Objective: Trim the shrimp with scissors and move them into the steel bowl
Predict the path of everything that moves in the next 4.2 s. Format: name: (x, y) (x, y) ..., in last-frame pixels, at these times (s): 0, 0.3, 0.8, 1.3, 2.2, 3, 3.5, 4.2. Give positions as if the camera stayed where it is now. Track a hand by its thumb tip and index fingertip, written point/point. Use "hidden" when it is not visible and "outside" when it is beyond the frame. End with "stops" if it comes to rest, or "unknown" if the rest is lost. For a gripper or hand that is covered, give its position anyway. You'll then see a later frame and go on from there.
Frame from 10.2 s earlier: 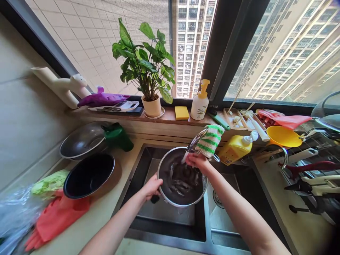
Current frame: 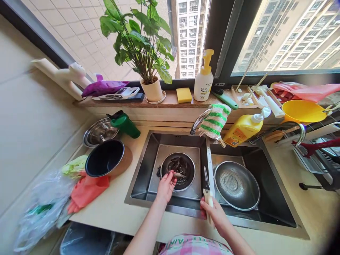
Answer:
white-handled kitchen scissors: (208, 193) (201, 190) (200, 194) (192, 196) (197, 202) (189, 203) stops
raw grey shrimp: (179, 175) (184, 189) (179, 197) (179, 199) (167, 178) stops
left hand: (173, 173)/(174, 172) (179, 187)/(177, 183) (180, 206)/(179, 193) (178, 202)/(178, 195) (172, 181)/(171, 177) (172, 184)/(171, 179) stops
right hand: (199, 200)/(202, 202) (191, 192)/(194, 189) (191, 200)/(193, 195) (185, 205)/(185, 204) (194, 203)/(190, 214) (190, 219)/(190, 203) (190, 218)/(190, 205) (191, 216)/(192, 208)

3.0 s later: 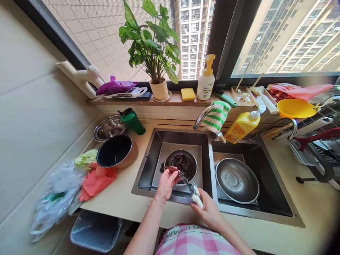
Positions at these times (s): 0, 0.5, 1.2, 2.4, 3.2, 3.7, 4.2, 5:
white-handled kitchen scissors: (193, 191) (193, 190) (194, 189) (194, 187) (205, 189) (206, 184) (202, 182) (194, 177)
raw grey shrimp: (172, 169) (172, 169) (172, 170) (173, 170) hidden hidden (178, 161) (178, 174)
left hand: (178, 172)/(176, 169) (178, 172)/(177, 169) (178, 172)/(176, 169) (177, 172)/(177, 169) (175, 178)/(175, 176) (175, 166)/(175, 166) (179, 162)/(179, 162) (180, 178)/(182, 176)
right hand: (194, 204)/(193, 191) (194, 203)/(194, 193) (195, 201)/(195, 195) (196, 200)/(197, 195) (204, 200)/(204, 196) (205, 198)/(206, 193) unknown

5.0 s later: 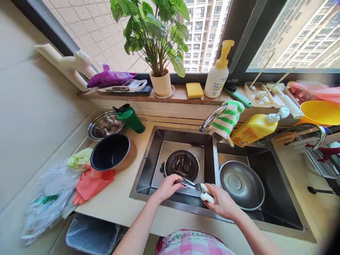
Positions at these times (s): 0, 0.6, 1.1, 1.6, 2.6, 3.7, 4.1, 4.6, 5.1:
white-handled kitchen scissors: (200, 189) (203, 195) (201, 195) (201, 195) (229, 227) (239, 225) stops
raw grey shrimp: (180, 181) (183, 182) (182, 181) (182, 181) (184, 179) (191, 187) stops
left hand: (183, 185)/(185, 183) (187, 185)/(186, 184) (186, 184)/(186, 183) (185, 184)/(185, 183) (181, 182)/(183, 180) (187, 191)/(187, 193) (189, 192)/(187, 194) stops
right hand: (207, 201)/(203, 190) (207, 207)/(205, 203) (206, 206)/(205, 205) (206, 206)/(206, 206) (231, 240)/(232, 217) (190, 193)/(188, 185) (191, 194)/(189, 189) stops

